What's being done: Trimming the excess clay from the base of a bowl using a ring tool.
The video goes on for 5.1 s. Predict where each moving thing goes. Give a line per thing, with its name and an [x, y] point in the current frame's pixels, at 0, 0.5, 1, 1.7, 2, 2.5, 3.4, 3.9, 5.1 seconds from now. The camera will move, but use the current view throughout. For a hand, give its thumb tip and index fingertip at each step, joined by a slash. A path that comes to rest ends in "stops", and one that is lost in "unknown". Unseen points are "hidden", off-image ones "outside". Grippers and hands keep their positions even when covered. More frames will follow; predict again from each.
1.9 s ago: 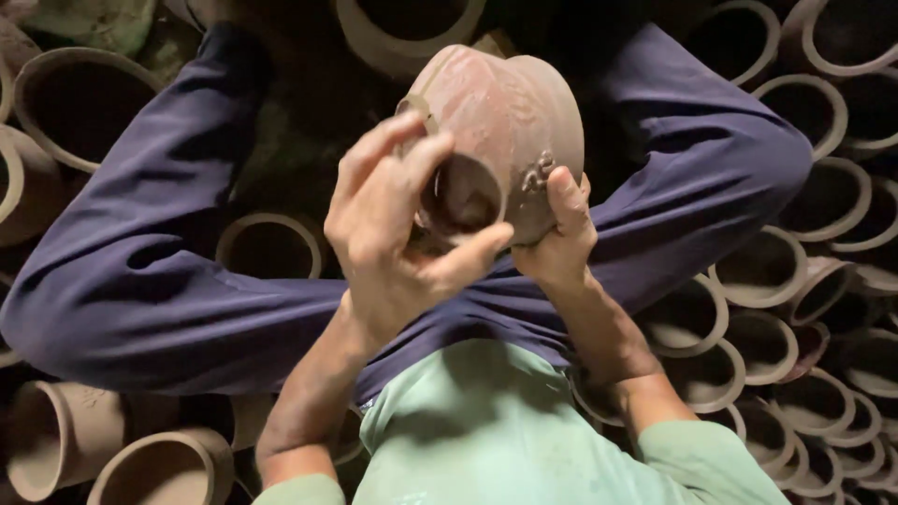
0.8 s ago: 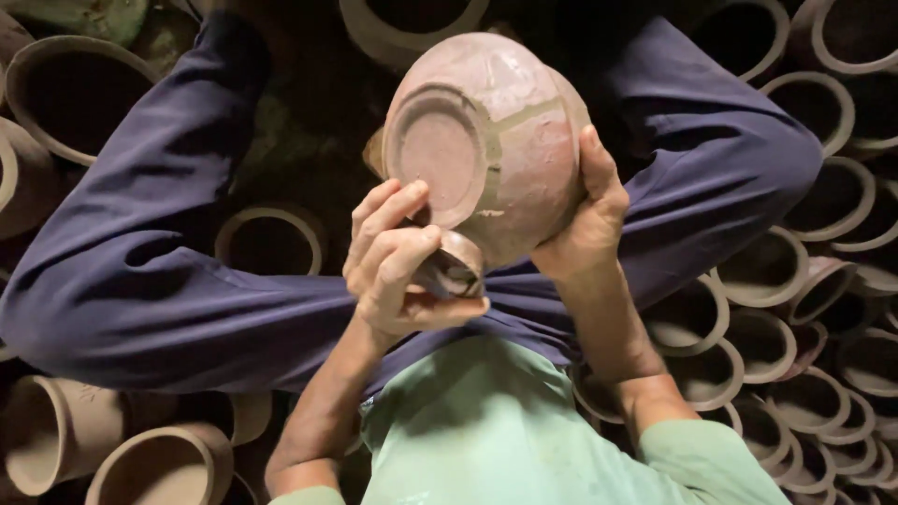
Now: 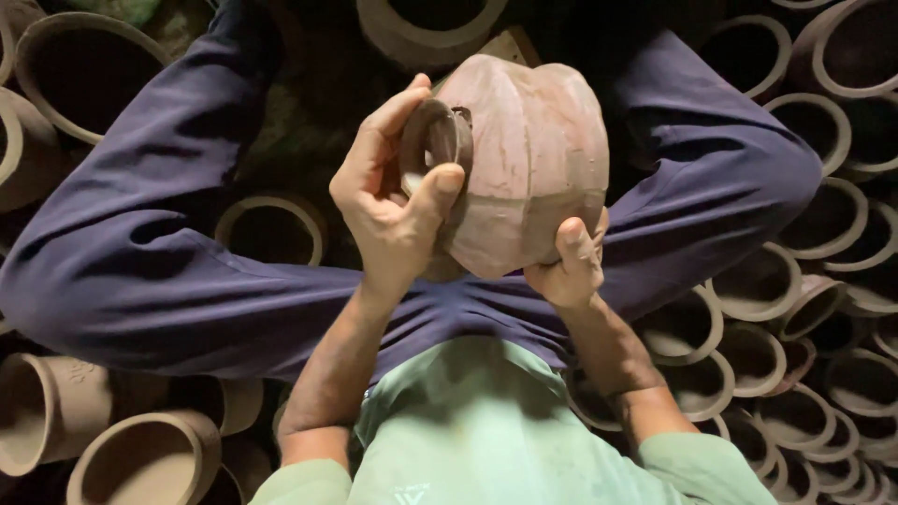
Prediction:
clay bowl with embossed mark: [516, 163] [485, 162] [497, 152] [522, 149] [527, 156] [503, 186] [518, 162] [520, 146] [528, 166]
metal ring trimming tool: [435, 146] [370, 105] [394, 189] [475, 227] [461, 199] [423, 98] [330, 86] [459, 254] [399, 162]
left hand: [457, 173]/[419, 99] [326, 92]/[377, 90] [436, 208]/[381, 130] [521, 266]/[455, 167] [505, 243]/[440, 142] [413, 97]/[423, 73] [349, 73]/[303, 38] [504, 297]/[435, 208] [415, 198]/[388, 135]
right hand: [582, 219]/[550, 169] [542, 233]/[524, 187] [601, 131]/[541, 105] [615, 175]/[551, 132] [598, 205]/[565, 138] [565, 245]/[527, 196] [574, 210]/[621, 142] [617, 186]/[565, 141] [600, 198]/[545, 139]

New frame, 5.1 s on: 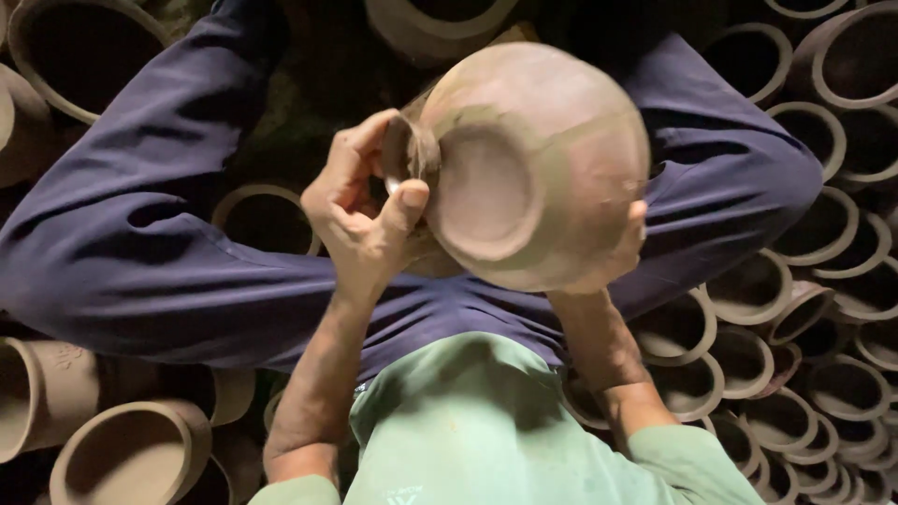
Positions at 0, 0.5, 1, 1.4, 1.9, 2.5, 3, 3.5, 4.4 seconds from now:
clay bowl with embossed mark: [533, 166] [585, 130] [504, 177] [516, 159] [537, 154] [514, 158] [519, 180] [502, 177] [511, 168]
metal ring trimming tool: [408, 156] [352, 167] [358, 91] [416, 177] [469, 196] [462, 261] [472, 227] [395, 199] [518, 211]
left hand: [425, 193]/[397, 129] [327, 207]/[360, 140] [282, 97]/[368, 59] [411, 228]/[386, 111] [521, 243]/[448, 138] [499, 290]/[444, 218] [505, 271]/[464, 154] [440, 242]/[382, 130] [551, 257]/[533, 152]
right hand: [605, 200]/[550, 139] [609, 180]/[549, 132] [618, 180]/[549, 139] [619, 166]/[542, 118] [632, 203]/[576, 141] [621, 174]/[555, 137] [630, 182]/[550, 139] [623, 163]/[555, 139] [596, 169]/[533, 145]

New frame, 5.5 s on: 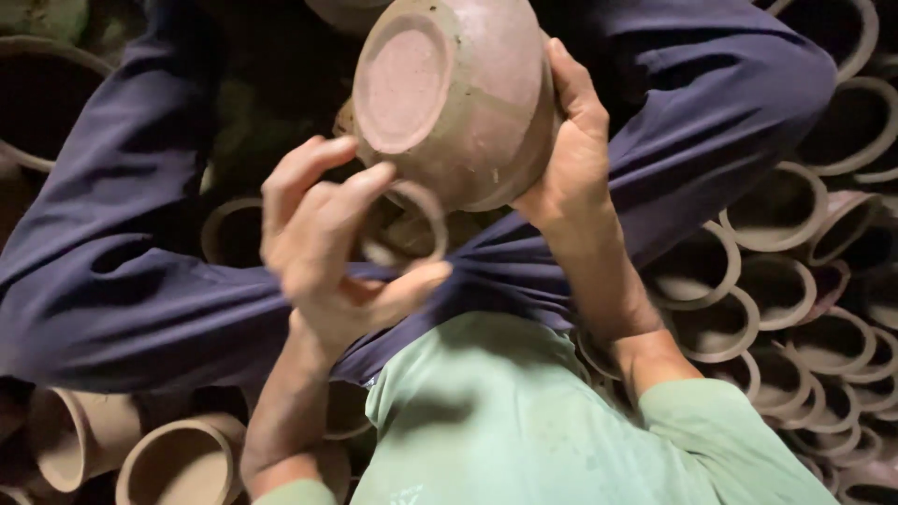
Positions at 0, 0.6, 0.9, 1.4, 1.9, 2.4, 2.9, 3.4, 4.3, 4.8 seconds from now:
clay bowl with embossed mark: [455, 95] [469, 102] [473, 123] [479, 146] [473, 156] [467, 150] [465, 159] [466, 165] [440, 129] [429, 117]
metal ring trimming tool: [401, 227] [298, 214] [281, 128] [268, 151] [293, 190] [448, 197] [452, 199] [437, 190] [285, 118] [311, 175]
left hand: [451, 253]/[381, 167] [347, 264]/[309, 154] [222, 139]/[311, 99] [220, 205]/[260, 86] [356, 233]/[290, 130] [505, 251]/[462, 117] [504, 261]/[456, 119] [493, 241]/[452, 101] [231, 121]/[324, 91] [347, 215]/[299, 108]
right hand: [561, 46]/[503, 42] [592, 49]/[532, 44] [582, 163]/[547, 115] [600, 115]/[539, 98] [596, 123]/[533, 110] [552, 144]/[493, 124] [549, 148]/[486, 125] [550, 153]/[494, 139] [535, 187]/[487, 126] [495, 126]/[438, 123]

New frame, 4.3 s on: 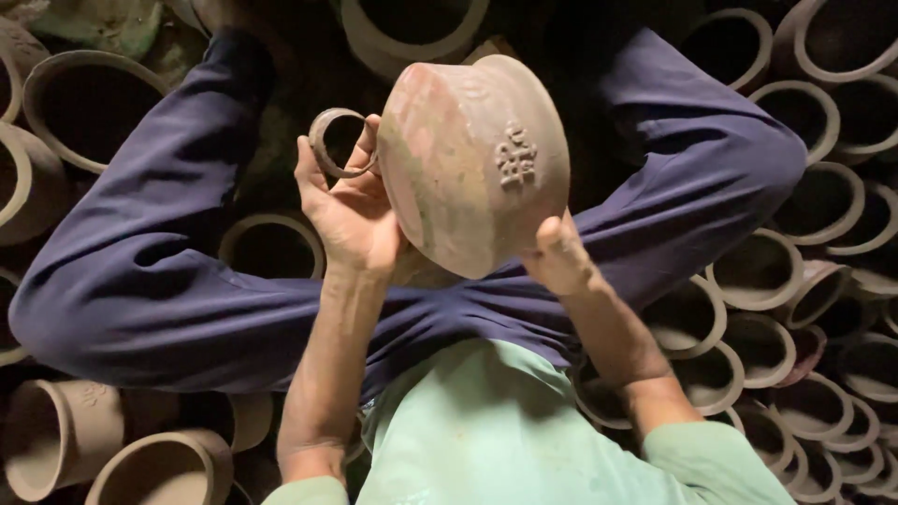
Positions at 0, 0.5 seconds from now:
metal ring trimming tool: [341, 143] [380, 188]
left hand: [295, 141]/[378, 124] [413, 222]/[371, 134]
right hand: [555, 222]/[514, 168] [530, 166]/[475, 160]

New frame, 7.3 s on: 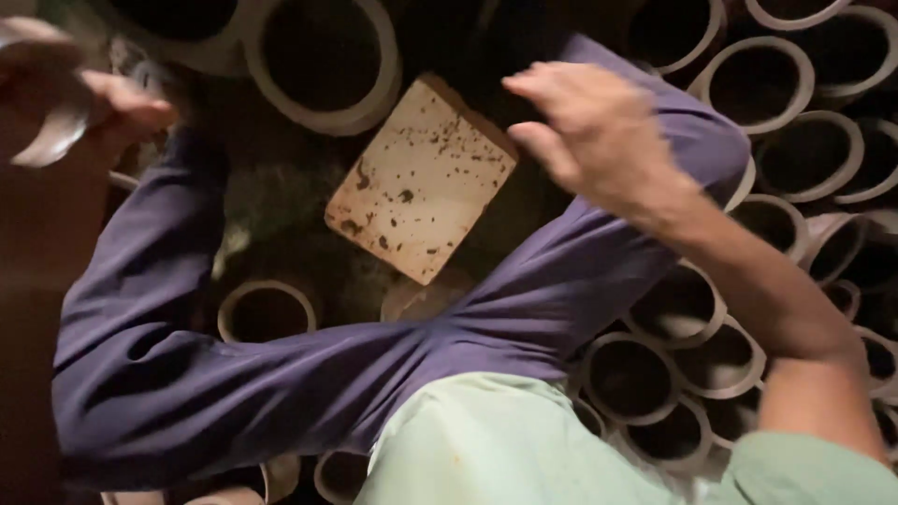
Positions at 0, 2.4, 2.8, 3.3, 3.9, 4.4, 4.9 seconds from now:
metal ring trimming tool: [42, 101] outside outside outside [499, 212] [329, 156] [276, 227]
clay bowl with wide rim: [321, 56] [321, 56] [328, 60] [337, 91] [598, 122] [529, 148] [439, 186]
left hand: [39, 96]/[70, 92] outside outside outside/[18, 268] [499, 191]/[508, 208] [301, 158]/[333, 133] [218, 234]/[290, 208]
right hand: [516, 131]/[520, 80] [329, 299]/[304, 272] [335, 144]/[329, 106] [361, 138]/[373, 103] [628, 133]/[610, 120] [530, 195]/[526, 171] [474, 236]/[476, 233]

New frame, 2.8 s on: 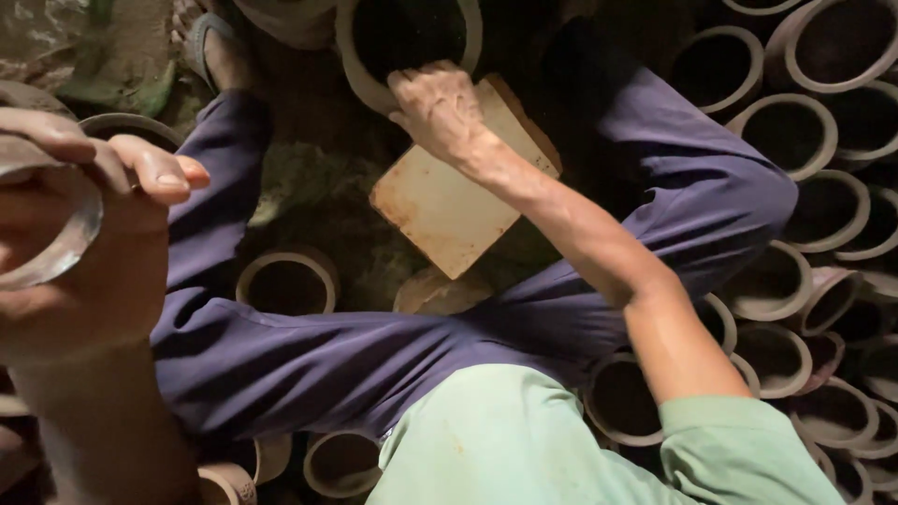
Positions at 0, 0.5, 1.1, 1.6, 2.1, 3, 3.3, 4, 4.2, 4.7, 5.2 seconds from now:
metal ring trimming tool: [39, 217] [56, 171] [533, 213] [401, 127] [336, 189] [339, 192] [338, 199] [337, 215] [337, 218] [322, 209] [302, 204]
clay bowl with wide rim: [408, 36] [450, 60] [686, 129] [607, 146] [490, 176] [487, 184] stops
left hand: outside/[82, 183] outside/[130, 175] [539, 192]/[541, 211] [378, 124]/[406, 106] [283, 185]/[352, 173] [285, 188]/[358, 176] [289, 188]/[356, 162] [288, 198]/[343, 177] [291, 193]/[342, 183] [290, 197]/[323, 209] [300, 238]/[291, 161]
right hand: [393, 120]/[397, 82] [458, 109]/[470, 79] [715, 142]/[692, 131] [599, 191]/[594, 170] [516, 230]/[518, 227] [466, 167]/[471, 118] [344, 186]/[329, 164] [321, 183]/[313, 177] [323, 173]/[316, 170] [320, 184]/[302, 175] [343, 177]/[350, 201]

